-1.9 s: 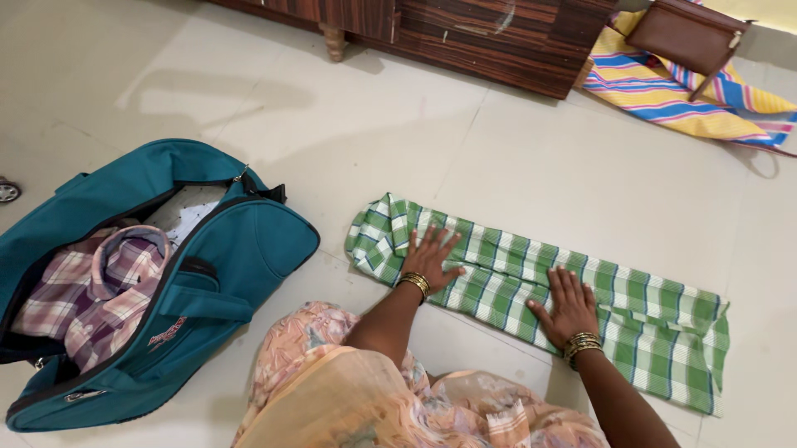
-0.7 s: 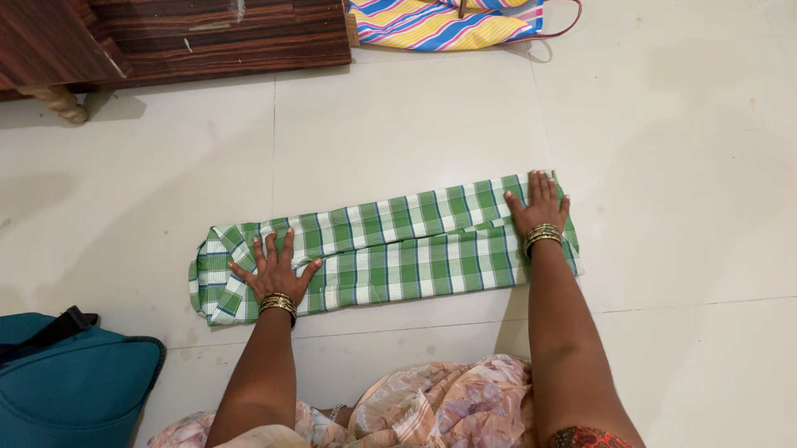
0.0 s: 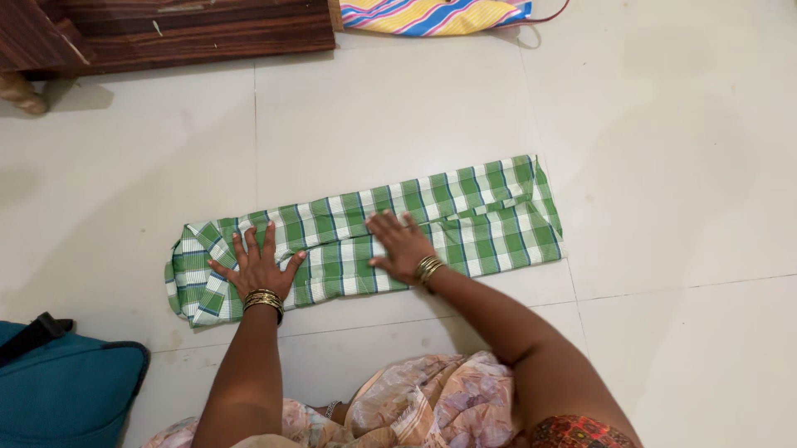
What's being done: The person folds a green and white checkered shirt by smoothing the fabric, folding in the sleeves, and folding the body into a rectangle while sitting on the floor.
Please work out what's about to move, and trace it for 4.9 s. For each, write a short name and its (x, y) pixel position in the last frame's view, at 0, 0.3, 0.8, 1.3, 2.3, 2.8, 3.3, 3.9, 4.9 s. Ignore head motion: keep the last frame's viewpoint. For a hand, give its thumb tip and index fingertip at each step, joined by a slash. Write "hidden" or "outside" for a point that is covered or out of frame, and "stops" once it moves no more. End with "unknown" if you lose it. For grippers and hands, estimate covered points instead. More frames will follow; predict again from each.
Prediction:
green and white checkered shirt: (367, 240) (367, 240) (357, 240) (339, 242) (303, 253) (298, 255) (299, 256) (294, 250) (284, 290)
left hand: (305, 253)/(269, 225) (305, 252)/(269, 224) (300, 252)/(265, 223) (300, 252)/(264, 222) (295, 252)/(260, 223) (295, 251)/(261, 221) (293, 250)/(259, 221) (295, 250)/(261, 221) (165, 296)/(151, 271)
right hand: (370, 253)/(376, 212) (494, 204)/(517, 174) (506, 206)/(543, 193) (459, 196)/(465, 169) (379, 275)/(359, 228) (386, 222)/(374, 214) (360, 204)/(349, 188) (330, 230)/(348, 179) (326, 277)/(332, 229)

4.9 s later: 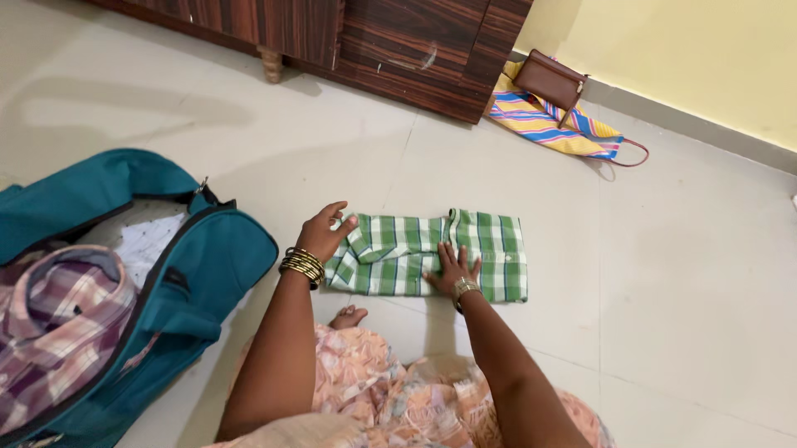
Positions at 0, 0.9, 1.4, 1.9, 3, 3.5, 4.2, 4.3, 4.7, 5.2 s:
green and white checkered shirt: (426, 255) (457, 238) (493, 270) (442, 281) (450, 288) (449, 274) (453, 280) (452, 279) (455, 280) (504, 277)
left hand: (358, 222)/(343, 206) (351, 216)/(344, 206) (376, 252)/(367, 241) (410, 295)/(389, 266) (413, 314)/(403, 304) (404, 314)/(400, 305) (415, 297)/(393, 276) (418, 296)/(391, 275) (411, 292)/(397, 275) (424, 272)/(403, 259)
right hand: (424, 273)/(440, 242) (473, 245)/(472, 237) (459, 292)/(484, 287) (462, 301)/(463, 302) (486, 268)/(507, 259) (400, 270)/(411, 244) (505, 306)/(511, 314) (489, 308)/(494, 318) (470, 305)/(477, 312) (531, 288)/(527, 284)

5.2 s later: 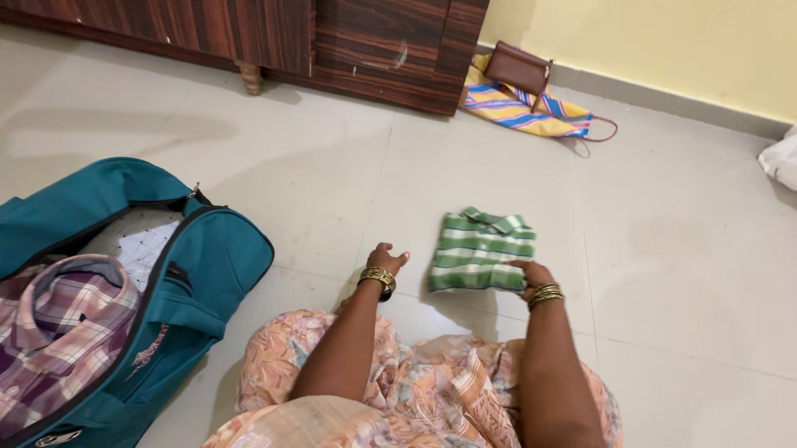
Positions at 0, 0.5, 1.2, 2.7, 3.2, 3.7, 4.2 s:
green and white checkered shirt: (483, 253) (463, 220) (413, 263) (408, 258) (411, 257) (407, 252) (398, 251)
left hand: (409, 257)/(388, 248) (340, 218)/(326, 212) (402, 265)/(399, 254) (416, 237)/(392, 213) (397, 201)/(392, 213) (307, 196)/(321, 202) (319, 193)/(329, 196)
right hand: (508, 259)/(504, 257) (478, 261)/(455, 243) (438, 302)/(435, 277) (421, 244)/(440, 222) (426, 236)/(448, 220) (405, 232)/(431, 215) (366, 246)/(385, 228)

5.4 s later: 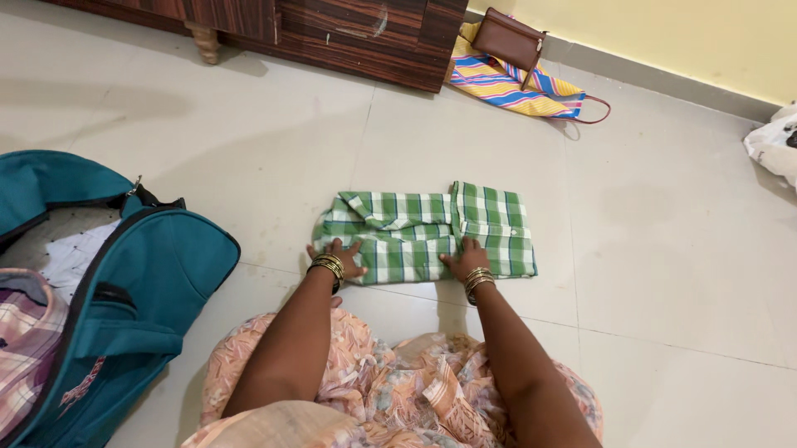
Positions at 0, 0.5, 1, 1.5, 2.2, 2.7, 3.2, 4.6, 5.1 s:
green and white checkered shirt: (426, 236) (431, 236) (454, 241) (450, 257) (429, 242) (434, 242) (439, 243) (438, 233) (443, 241)
left hand: (368, 275)/(358, 243) (350, 251)/(341, 230) (349, 241)/(350, 231) (340, 291)/(347, 292) (368, 248)/(349, 221) (366, 248)/(349, 213) stops
right hand: (442, 255)/(465, 236) (551, 234)/(552, 227) (504, 243)/(508, 228) (494, 308)/(497, 309) (408, 272)/(419, 235) (541, 254)/(568, 258) (412, 237)/(414, 214) (410, 154)/(411, 138) (530, 195)/(542, 196)

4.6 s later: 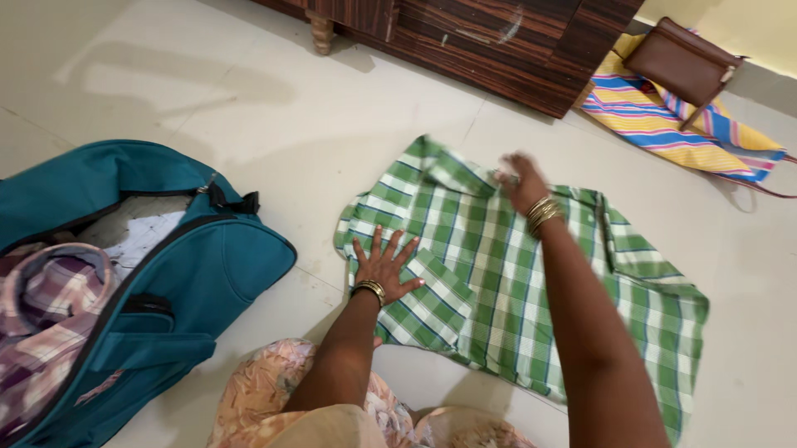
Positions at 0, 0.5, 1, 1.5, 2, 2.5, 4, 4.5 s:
green and white checkered shirt: (517, 280) (522, 286) (529, 285) (526, 287) (524, 277) (516, 275) (509, 257) (515, 260)
right hand: (499, 175)/(504, 156) (658, 247)/(678, 250) (487, 265)/(491, 237) (530, 213)/(534, 220) (451, 219)/(460, 192) (550, 285)/(556, 267) (612, 343)/(643, 323) (629, 362)/(666, 345)

